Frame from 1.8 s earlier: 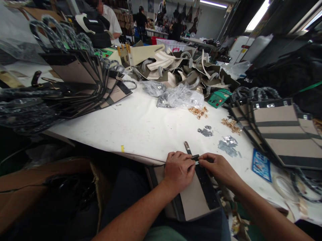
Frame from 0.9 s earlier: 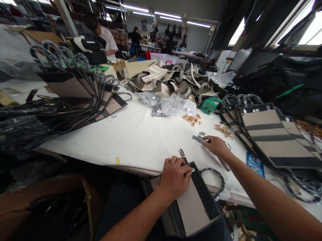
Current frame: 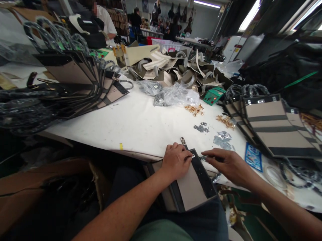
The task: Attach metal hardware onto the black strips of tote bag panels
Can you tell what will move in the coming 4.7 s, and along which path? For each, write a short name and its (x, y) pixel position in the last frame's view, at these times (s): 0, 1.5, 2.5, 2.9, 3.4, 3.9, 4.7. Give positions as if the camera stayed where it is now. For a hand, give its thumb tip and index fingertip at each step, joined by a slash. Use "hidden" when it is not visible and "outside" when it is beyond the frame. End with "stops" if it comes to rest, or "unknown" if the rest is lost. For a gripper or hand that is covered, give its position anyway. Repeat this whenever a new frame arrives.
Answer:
square metal backing plate: (203, 158) (198, 174) (199, 172) (199, 171) (199, 172) (200, 172) hidden
hand tool with wrapped handle: hidden hidden (209, 152) (206, 152) (201, 151) (204, 150) (212, 148)
left hand: (191, 158)/(192, 157) (191, 159)/(191, 157) (191, 158)/(193, 158) (192, 158)/(193, 156) (189, 158)/(189, 149) (190, 158)/(185, 157) unknown
right hand: (206, 157)/(201, 154) (198, 170)/(199, 171) (213, 136)/(212, 142) (219, 134)/(218, 146) (200, 140)/(202, 153) (203, 141)/(206, 153) (206, 136)/(211, 149)

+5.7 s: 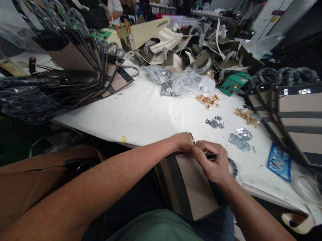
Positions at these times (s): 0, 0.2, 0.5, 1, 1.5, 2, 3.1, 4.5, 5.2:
beige tote bag panel with black strips: (189, 184) (189, 183) (189, 185) (188, 186) (189, 186) (183, 185) (157, 193) (161, 177) (161, 175)
square metal backing plate: hidden (209, 172) (209, 173) (208, 175) (209, 174) (204, 176) (198, 179) (192, 168) (191, 168)
narrow slotted metal plate: hidden hidden (201, 155) (201, 156) (201, 156) (197, 157) (194, 156) (189, 151) (188, 150)
hand tool with wrapped handle: (206, 155) (210, 150) (233, 154) (217, 150) (245, 170) (220, 220) (199, 224) (196, 211) (196, 211)
left hand: (196, 154)/(195, 152) (196, 155)/(193, 153) (197, 157)/(193, 155) (197, 156)/(193, 155) (196, 154)/(193, 154) (191, 155)/(190, 154) (170, 157)/(163, 156) (192, 209)/(195, 176) (190, 209)/(196, 176)
right hand: (194, 148)/(203, 162) (200, 144)/(207, 157) (226, 144)/(232, 161) (218, 139)/(224, 156) (237, 158)/(239, 174) (215, 189)/(211, 184) (205, 190)/(200, 189) (201, 180)/(197, 177) (202, 179)/(197, 177)

